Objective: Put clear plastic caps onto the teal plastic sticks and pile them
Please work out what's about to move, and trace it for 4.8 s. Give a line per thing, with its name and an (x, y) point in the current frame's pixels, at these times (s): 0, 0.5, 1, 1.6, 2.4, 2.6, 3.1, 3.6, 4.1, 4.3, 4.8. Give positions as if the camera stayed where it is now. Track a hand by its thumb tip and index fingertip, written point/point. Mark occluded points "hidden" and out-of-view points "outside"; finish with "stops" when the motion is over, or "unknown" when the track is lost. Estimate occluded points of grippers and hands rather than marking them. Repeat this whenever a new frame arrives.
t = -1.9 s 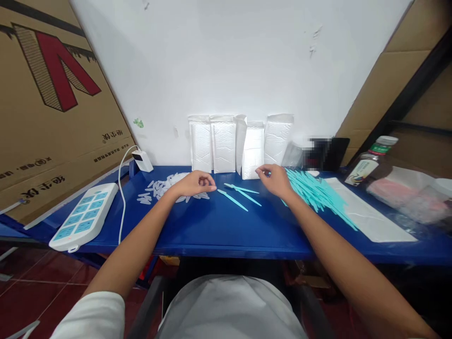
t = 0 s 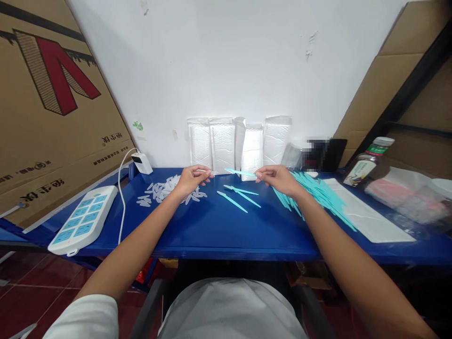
teal plastic stick: (243, 173) (236, 177) (235, 178) (232, 181) (238, 194) (238, 194) (238, 194) hidden hidden hidden hidden
clear plastic cap: (211, 173) (216, 176) (217, 176) (217, 179) (230, 184) (230, 184) (230, 184) hidden hidden hidden hidden
teal plastic stick: hidden hidden hidden hidden hidden hidden hidden (261, 166) (241, 184) stops
clear plastic cap: hidden hidden hidden hidden hidden (207, 194) (210, 184) (219, 181) (222, 182) stops
left hand: (213, 172)/(211, 172) (216, 173)/(215, 177) (217, 174)/(215, 177) (220, 177)/(218, 181) (208, 196)/(203, 193) (211, 196)/(204, 194) (214, 183)/(211, 184) (219, 181)/(218, 180) (222, 183)/(221, 182) stops
right hand: (256, 174)/(255, 176) (252, 177)/(251, 179) (250, 178)/(249, 180) (245, 181)/(243, 183) (263, 174)/(263, 178) (276, 171)/(277, 174) (273, 188)/(279, 189) (261, 167)/(260, 169) (245, 182)/(244, 186) stops

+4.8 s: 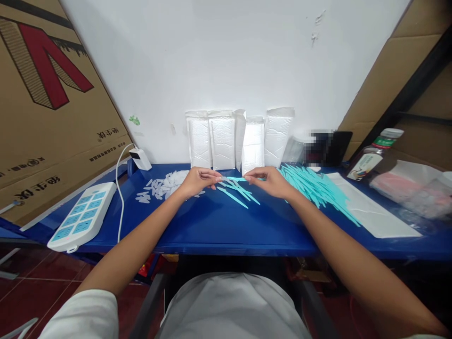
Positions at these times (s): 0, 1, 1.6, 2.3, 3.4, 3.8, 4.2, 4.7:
teal plastic stick: hidden hidden hidden (274, 186) (242, 179) (236, 182) (235, 181) hidden
clear plastic cap: hidden hidden hidden (210, 172) (223, 176) (224, 181) (222, 178) hidden
left hand: (223, 179)/(221, 177) (214, 176)/(212, 173) (208, 188)/(203, 188) (214, 172)/(212, 170) (223, 178)/(223, 176) (226, 181)/(224, 180) (223, 177)/(221, 172) (200, 199)/(198, 195)
right hand: (246, 178)/(244, 181) (246, 173)/(242, 179) (273, 170)/(275, 174) (272, 183)/(278, 183) (245, 178)/(244, 183) (241, 182)/(238, 185) (239, 181)/(237, 183) (266, 166)/(265, 167)

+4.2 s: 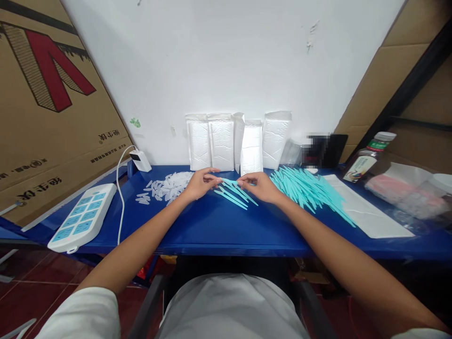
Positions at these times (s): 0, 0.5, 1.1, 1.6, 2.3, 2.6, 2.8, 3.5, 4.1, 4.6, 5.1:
teal plastic stick: hidden hidden hidden (272, 173) (241, 183) (241, 186) (239, 181) (241, 175) (238, 182) stops
clear plastic cap: hidden hidden (204, 195) (212, 175) (218, 176) (221, 180) (222, 181) (219, 177) (221, 180) stops
left hand: (223, 179)/(221, 173) (200, 200)/(198, 196) (207, 201)/(202, 197) (217, 177)/(216, 176) (219, 180)/(221, 173) (222, 182)/(225, 177) (224, 187)/(227, 179) (221, 183)/(225, 175) (222, 178)/(224, 177) (225, 179)/(222, 179) (226, 180)/(223, 179)
right hand: (238, 182)/(236, 185) (265, 168)/(263, 169) (272, 186)/(277, 188) (270, 172)/(270, 174) (243, 184)/(243, 185) (240, 186)/(238, 187) (241, 181)/(238, 182) (244, 176)/(245, 180) (241, 182)/(241, 186) (237, 183)/(237, 186) (233, 185)/(234, 188)

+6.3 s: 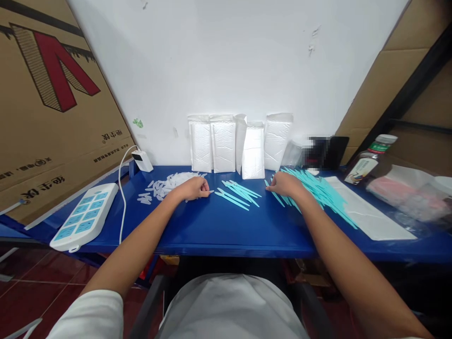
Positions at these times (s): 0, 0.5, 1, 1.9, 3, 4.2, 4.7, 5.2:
teal plastic stick: (272, 191) (267, 190) (245, 179) (242, 180) (235, 182) hidden hidden hidden
clear plastic cap: (211, 191) (213, 184) (215, 175) (224, 177) (221, 178) hidden hidden hidden
left hand: (210, 196)/(208, 194) (216, 188)/(217, 183) (225, 181)/(221, 180) (222, 176)/(221, 176) (223, 178)/(220, 177) (201, 186)/(203, 187) (211, 193)/(202, 193) (217, 179)/(214, 180)
right hand: (267, 189)/(273, 190) (262, 184)/(266, 188) (248, 178)/(247, 181) (246, 181)/(245, 182) (241, 182)/(240, 184) (258, 168)/(255, 171) (273, 179)/(279, 181) (267, 188)/(273, 192)

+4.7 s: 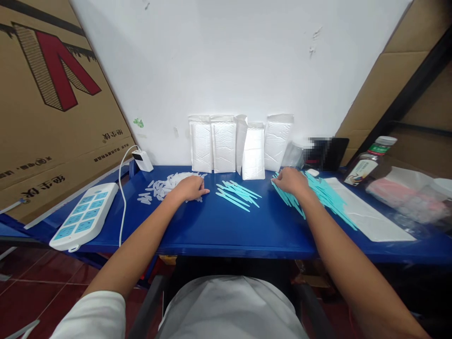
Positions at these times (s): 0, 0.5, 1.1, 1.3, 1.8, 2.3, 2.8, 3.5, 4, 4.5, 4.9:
teal plastic stick: hidden (271, 192) (242, 182) (241, 182) (237, 188) (236, 185) hidden hidden hidden hidden hidden
clear plastic cap: hidden (214, 178) (221, 179) (222, 180) (223, 187) (223, 183) hidden hidden hidden hidden hidden
teal plastic stick: hidden hidden hidden hidden hidden hidden hidden hidden (259, 175) (241, 179) (239, 184)
clear plastic cap: hidden hidden hidden hidden hidden hidden hidden (211, 176) (222, 178) (224, 179) (224, 182)
left hand: (210, 194)/(201, 193) (216, 180)/(213, 181) (223, 181)/(221, 182) (224, 182)/(222, 183) (229, 188)/(226, 188) (226, 184)/(225, 182) (201, 199)/(199, 195) (213, 178)/(209, 179) (222, 180)/(220, 179) (224, 181)/(222, 180) (227, 185)/(225, 182)
right hand: (273, 179)/(278, 182) (266, 188)/(272, 192) (246, 183)/(243, 183) (245, 184)/(240, 184) (241, 189)/(237, 188) (239, 188)/(236, 186) (264, 172)/(262, 173) (274, 191)/(281, 192) (256, 174)/(257, 177) (244, 181)/(245, 182) (241, 185)/(242, 187)

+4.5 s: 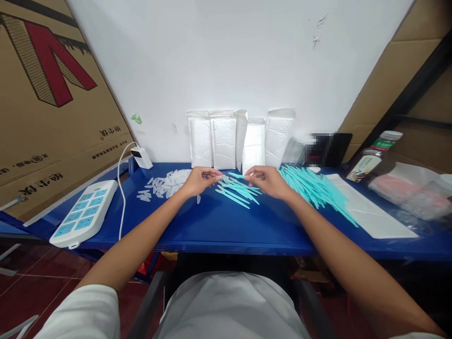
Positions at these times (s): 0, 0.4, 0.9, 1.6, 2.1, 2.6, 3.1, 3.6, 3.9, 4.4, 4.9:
teal plastic stick: (242, 176) (239, 181) (236, 184) hidden hidden hidden hidden hidden hidden hidden hidden
teal plastic stick: hidden hidden hidden hidden hidden (277, 173) (254, 169) (240, 177) (239, 177) (237, 179) (236, 191)
clear plastic cap: (198, 199) (198, 199) hidden hidden (206, 200) (212, 180) (216, 174) (221, 177) (221, 176) (222, 178) (222, 192)
left hand: (224, 178)/(222, 177) (227, 182)/(225, 179) (230, 185)/(228, 180) (204, 205)/(204, 199) (209, 205)/(205, 200) (218, 183)/(217, 181) (217, 173)/(215, 172) (221, 176)/(221, 174) (220, 174)/(220, 174) (226, 178)/(224, 178) (213, 168)/(212, 164)
right hand: (244, 178)/(245, 179) (241, 182)/(242, 184) (237, 184)/(238, 186) (282, 166)/(283, 169) (277, 185)/(284, 180) (275, 175)/(281, 179) (257, 167)/(255, 176) (247, 177)/(243, 179) (247, 177)/(243, 178) (240, 180)/(235, 181) (249, 172)/(248, 174)

